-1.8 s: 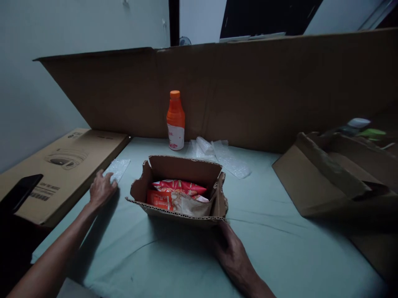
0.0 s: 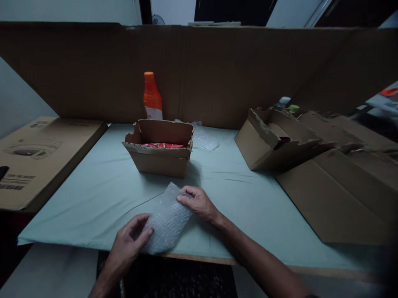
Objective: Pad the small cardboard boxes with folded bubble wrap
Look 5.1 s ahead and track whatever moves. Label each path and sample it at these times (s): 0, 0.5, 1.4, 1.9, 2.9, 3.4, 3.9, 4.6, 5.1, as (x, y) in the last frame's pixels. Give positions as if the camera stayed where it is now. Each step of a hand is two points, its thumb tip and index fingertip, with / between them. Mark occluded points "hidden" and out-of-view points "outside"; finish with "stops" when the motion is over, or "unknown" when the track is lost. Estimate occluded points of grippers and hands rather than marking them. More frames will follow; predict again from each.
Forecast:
small cardboard box with red snack packets: (160, 151) (160, 151) (160, 151) (160, 151) (157, 145) (158, 140) stops
clear bubble wrap strip: (167, 219) (166, 210) (169, 214) (169, 214) (169, 214) (169, 214) (170, 209) (171, 204) (172, 214)
left hand: (151, 225)/(148, 216) (157, 237)/(146, 211) (145, 237)/(144, 215) (142, 175)/(127, 161) (149, 165)/(134, 159) (148, 195)/(148, 186) (157, 231)/(160, 214) (156, 225)/(162, 212) (161, 227)/(164, 212)
right hand: (176, 197)/(179, 201) (166, 185)/(164, 187) (181, 182)/(186, 163) (194, 181)/(197, 163) (186, 168)/(187, 148) (192, 198)/(184, 191) (175, 237)/(169, 238) (175, 223)/(171, 222) (178, 230)/(174, 224)

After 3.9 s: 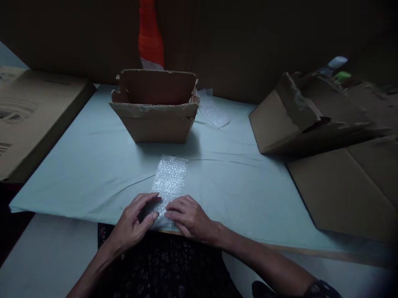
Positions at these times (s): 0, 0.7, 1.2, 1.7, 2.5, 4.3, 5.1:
small cardboard box with red snack packets: (157, 109) (157, 109) (157, 109) (157, 109) (159, 110) (166, 133) (190, 163)
clear bubble wrap strip: (169, 187) (170, 183) (170, 192) (169, 195) (192, 94) (181, 144) (181, 144)
left hand: (153, 212)/(158, 195) (153, 206)/(159, 193) (158, 207)/(162, 193) (156, 193)/(158, 179) (138, 115)/(142, 111) (141, 157)/(143, 143) (170, 184)/(163, 173)
right hand: (173, 216)/(166, 217) (173, 204)/(169, 203) (175, 210)/(172, 205) (174, 197)/(175, 188) (199, 98)/(195, 93) (197, 162)/(198, 147) (234, 206)/(252, 156)

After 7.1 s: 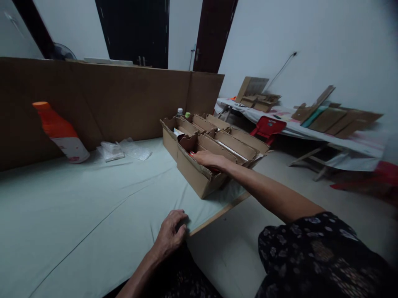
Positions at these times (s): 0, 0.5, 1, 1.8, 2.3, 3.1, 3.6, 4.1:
clear bubble wrap strip: hidden (201, 150) (160, 190) (160, 193) (165, 194) (176, 176) (148, 190) (173, 181)
left hand: (186, 227)/(190, 218) (184, 181)/(177, 168) (170, 175)/(168, 175) (167, 178)/(170, 177) (175, 179)/(175, 181) (193, 163)/(181, 156) (155, 169)/(155, 170) (191, 168)/(181, 164)
right hand: (190, 163)/(192, 165) (208, 148)/(205, 150) (224, 153)/(219, 152) (204, 139)/(206, 138) (201, 141)/(201, 139) (228, 127)/(225, 129) (233, 140)/(232, 140) (201, 137)/(201, 140)

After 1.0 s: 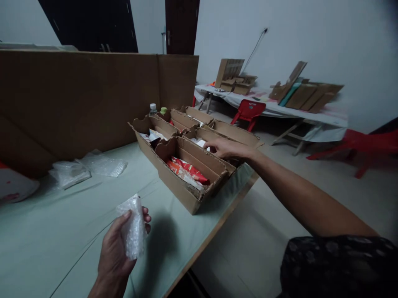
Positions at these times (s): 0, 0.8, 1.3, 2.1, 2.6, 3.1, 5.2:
clear bubble wrap strip: (132, 227) (134, 230) (141, 230) (150, 205) (121, 222) (145, 216) hidden
left hand: (137, 212)/(139, 206) (134, 218)/(141, 210) (146, 216)/(150, 213) (165, 192)/(150, 179) (118, 202)/(123, 199) (162, 204)/(150, 194) unknown
right hand: (210, 155)/(204, 154) (184, 140)/(187, 138) (181, 143)/(181, 139) (210, 123)/(207, 125) (218, 136)/(216, 135) (175, 148)/(175, 150) (182, 118)/(178, 115)

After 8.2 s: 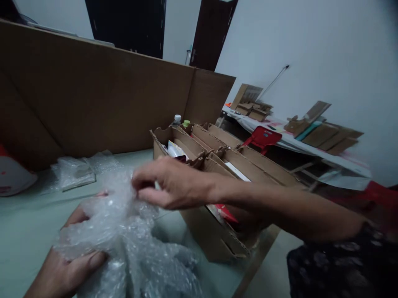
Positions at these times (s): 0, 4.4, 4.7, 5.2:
small cardboard box with red snack packets: (215, 212) (215, 212) (59, 254) (38, 232)
right hand: (149, 173)/(148, 181) (106, 297)/(103, 261) (86, 293)/(96, 235) (78, 253)/(92, 210)

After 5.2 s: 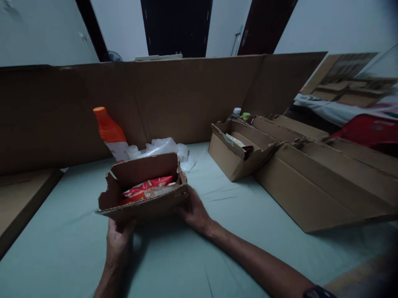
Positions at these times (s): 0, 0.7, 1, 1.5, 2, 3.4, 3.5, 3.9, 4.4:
small cardboard box with red snack packets: (146, 192) (138, 194) (139, 191) (138, 191) (141, 192) (111, 212) (111, 211) (122, 198) (145, 173)
clear bubble wrap sheet with curled end: hidden hidden hidden (203, 232) (195, 266) (208, 234) stops
rolled bubble wrap piece: (157, 149) (157, 149) (157, 149) (157, 149) (157, 149) (157, 149) (157, 149) (159, 150) (181, 176)
left hand: (135, 215)/(123, 204) (128, 218)/(123, 215) (129, 216)/(125, 213) (125, 218)/(111, 211) (143, 275)/(139, 254) unknown
right hand: (174, 209)/(178, 184) (190, 198)/(179, 186) (189, 161)/(181, 157) (214, 216)/(209, 214) (203, 245)/(196, 230) (167, 227)/(157, 195) (172, 207)/(161, 188) (172, 154)/(166, 149) (206, 199)/(197, 192)

